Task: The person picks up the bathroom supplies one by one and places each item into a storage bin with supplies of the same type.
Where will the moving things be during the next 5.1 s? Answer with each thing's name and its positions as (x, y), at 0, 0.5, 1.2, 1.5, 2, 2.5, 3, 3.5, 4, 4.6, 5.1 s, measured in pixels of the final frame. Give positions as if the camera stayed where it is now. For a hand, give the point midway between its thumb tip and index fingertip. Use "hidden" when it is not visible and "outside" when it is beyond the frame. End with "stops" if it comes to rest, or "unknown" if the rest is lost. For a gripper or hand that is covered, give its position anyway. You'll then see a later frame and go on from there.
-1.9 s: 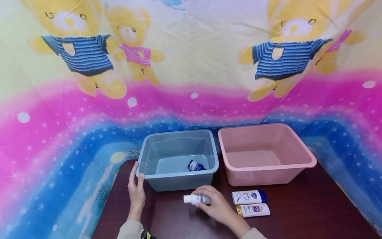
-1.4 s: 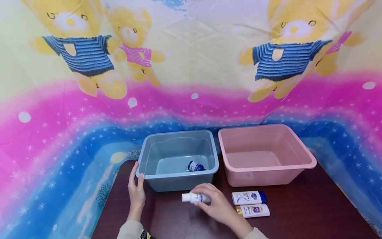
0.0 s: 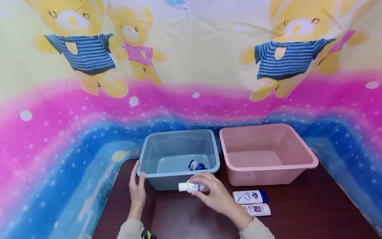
small clear bottle with white cap: (193, 187) (192, 183) (189, 178) (187, 176) (187, 172) (188, 169) (190, 167) (190, 165) (190, 163) (191, 161) (190, 158)
right hand: (192, 188) (190, 184) (187, 179) (185, 177) (185, 174) (186, 171) (188, 168) (189, 166) (189, 164) (189, 162) (189, 159)

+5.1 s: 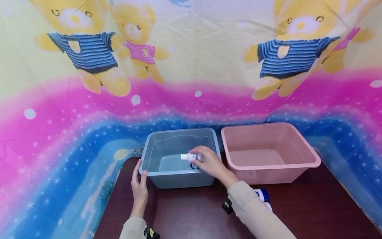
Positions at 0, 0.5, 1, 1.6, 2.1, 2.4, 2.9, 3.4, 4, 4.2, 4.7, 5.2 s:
small clear bottle with white cap: (192, 157) (192, 153) (194, 150) (195, 146) (195, 144) (195, 149) (199, 157) stops
right hand: (191, 158) (192, 153) (193, 150) (195, 146) (195, 145) (196, 143) (199, 142) (200, 144) (204, 146) (205, 148) (209, 155) (213, 161)

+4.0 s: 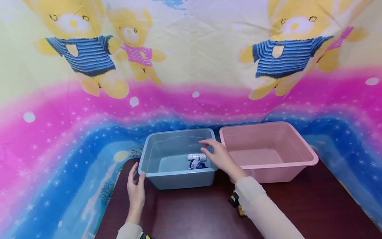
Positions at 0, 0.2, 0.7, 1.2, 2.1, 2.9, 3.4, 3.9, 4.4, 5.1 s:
left hand: (141, 168) (141, 169) (141, 174) (150, 178) (177, 190) (201, 191) (208, 190) (219, 191) (227, 189) (231, 175)
right hand: (202, 146) (203, 148) (207, 155) (211, 161) (228, 171) (248, 184) (257, 192) (266, 199) (271, 202) (274, 204)

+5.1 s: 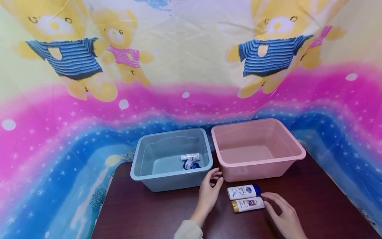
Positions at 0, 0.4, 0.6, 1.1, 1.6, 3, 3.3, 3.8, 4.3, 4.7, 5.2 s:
left hand: (223, 173) (225, 170) (227, 169) (229, 166) stops
right hand: (265, 200) (265, 201) (265, 202) (265, 202) (260, 204) (252, 205) (250, 205) (249, 205) (246, 209) stops

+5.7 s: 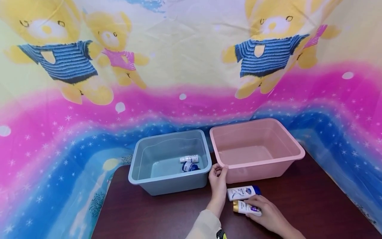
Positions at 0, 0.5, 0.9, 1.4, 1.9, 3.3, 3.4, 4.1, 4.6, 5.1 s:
white shampoo bottle with gold cap: (249, 208) (251, 207) (253, 204) (256, 199) (259, 196) (262, 184) (261, 184) (261, 177) (261, 172) (263, 167)
right hand: (248, 210) (251, 208) (254, 206) (257, 202) (259, 198) (263, 186) (263, 185) (263, 178) (263, 173) (266, 168)

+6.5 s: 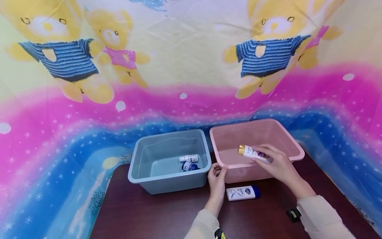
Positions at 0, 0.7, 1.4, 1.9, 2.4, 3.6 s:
white shampoo bottle with gold cap: (254, 154) (249, 148) (244, 146) (242, 145) (241, 147) (241, 149)
right hand: (256, 156) (251, 150) (246, 147) (242, 146) (241, 147) (242, 150)

